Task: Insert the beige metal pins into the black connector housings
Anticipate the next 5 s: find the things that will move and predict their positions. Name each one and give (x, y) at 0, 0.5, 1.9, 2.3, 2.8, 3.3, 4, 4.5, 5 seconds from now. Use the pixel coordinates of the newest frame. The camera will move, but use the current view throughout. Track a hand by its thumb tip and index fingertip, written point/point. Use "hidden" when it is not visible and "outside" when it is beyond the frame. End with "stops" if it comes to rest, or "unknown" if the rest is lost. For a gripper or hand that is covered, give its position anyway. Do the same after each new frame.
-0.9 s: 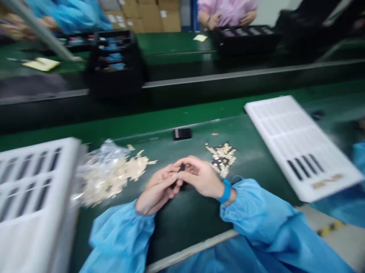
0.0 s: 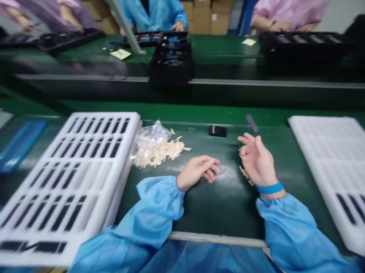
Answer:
black connector housing: (252, 122) (277, 116) stops
black connector housing: hidden hidden (215, 164) (213, 160) (211, 156) (204, 151) (210, 153) (203, 150) (197, 147)
small beige and black strip: hidden hidden hidden (243, 150) (225, 152) (214, 156) (216, 161) (214, 157) (211, 160)
left hand: (217, 160)/(219, 164) (216, 160)/(219, 166) (212, 161)/(214, 161) (209, 158)/(211, 159) (207, 156)/(210, 151) (210, 157)/(210, 157) (211, 161)/(215, 159) unknown
right hand: (253, 138)/(243, 138) (223, 138)/(224, 138) (241, 147)/(240, 147) (242, 147)/(241, 148) (233, 153)/(234, 154) (217, 158)/(219, 155) (215, 161)/(215, 161) (215, 162)/(215, 162) (212, 164)/(214, 163)

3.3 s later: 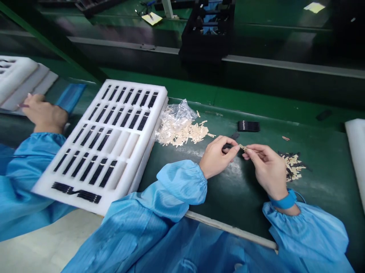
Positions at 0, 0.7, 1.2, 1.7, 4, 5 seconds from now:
black connector housing: (230, 140) (238, 144) (231, 139) (224, 134) (234, 144) (236, 140)
left hand: (237, 148)/(236, 147) (238, 153)/(242, 151) unknown
right hand: (246, 150)/(247, 148) (243, 153)/(241, 153) (241, 155)/(242, 154) (238, 155)/(240, 155) (244, 149)/(244, 155) (244, 153)/(241, 161)

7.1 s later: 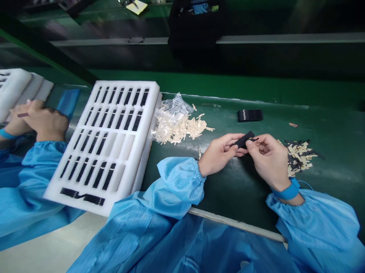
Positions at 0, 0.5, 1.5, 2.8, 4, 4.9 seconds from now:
left hand: (243, 148)/(248, 136) (245, 148)/(248, 137) (245, 148)/(246, 138) (245, 154)/(244, 144) (244, 147)/(242, 142) (247, 148)/(246, 139)
right hand: (247, 142)/(251, 145) (247, 142)/(251, 145) (245, 143)/(250, 147) (250, 144)/(252, 148) (259, 139)/(259, 141) (255, 143)/(254, 145)

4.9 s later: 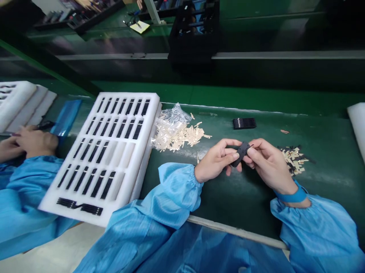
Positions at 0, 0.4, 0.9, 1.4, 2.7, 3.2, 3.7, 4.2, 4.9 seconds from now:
black connector housing: (241, 152) (240, 154) (244, 154) (247, 156) (249, 159) (240, 154) (284, 112) (298, 103) (298, 103)
left hand: (242, 154)/(241, 146) (242, 156)/(241, 150) (240, 156)/(241, 151) (241, 157)/(242, 153) (242, 158)/(243, 156) (241, 153)/(242, 149) (235, 145)/(236, 149) (236, 150)/(239, 155) (234, 150)/(237, 149)
right hand: (249, 149)/(249, 151) (243, 154)/(247, 152) (256, 147)/(257, 147) (253, 145)/(255, 151) (260, 142)/(241, 152) (250, 146)/(241, 146) (278, 132)/(272, 130) (248, 126)/(248, 125) (274, 137)/(276, 140)

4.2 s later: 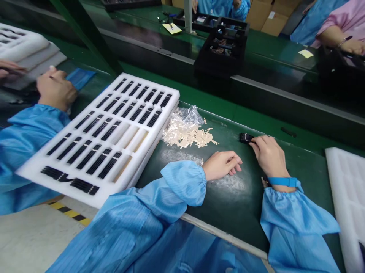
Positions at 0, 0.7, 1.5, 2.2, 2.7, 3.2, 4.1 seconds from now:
black connector housing: hidden (237, 161) (237, 150) (232, 154) (233, 155) (234, 153) (237, 152)
small beige and black strip: hidden hidden (245, 157) (236, 164) (237, 163) (238, 162) (242, 159)
left hand: (238, 161)/(240, 165) (237, 160)/(239, 160) (232, 153)/(238, 156) (235, 162)/(236, 161) (234, 162)/(236, 160) (235, 161)/(237, 160) (238, 161)/(240, 159)
right hand: (251, 143)/(250, 142) (271, 157)/(271, 160) (247, 158)/(248, 158) unknown

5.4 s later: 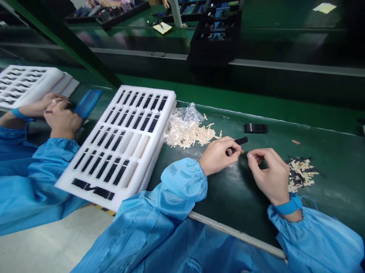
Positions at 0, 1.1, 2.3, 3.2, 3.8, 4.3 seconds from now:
black connector housing: (238, 143) (238, 136) (238, 143) (248, 151) stops
small beige and black strip: (242, 152) (244, 144) (250, 150) (259, 152) stops
left hand: (238, 153)/(240, 153) (238, 148)/(239, 143) (243, 152)/(241, 153) (248, 153)/(251, 148) stops
right hand: (250, 155)/(249, 154) (253, 151)/(248, 153) (254, 153)/(257, 143) (252, 153)/(256, 156) stops

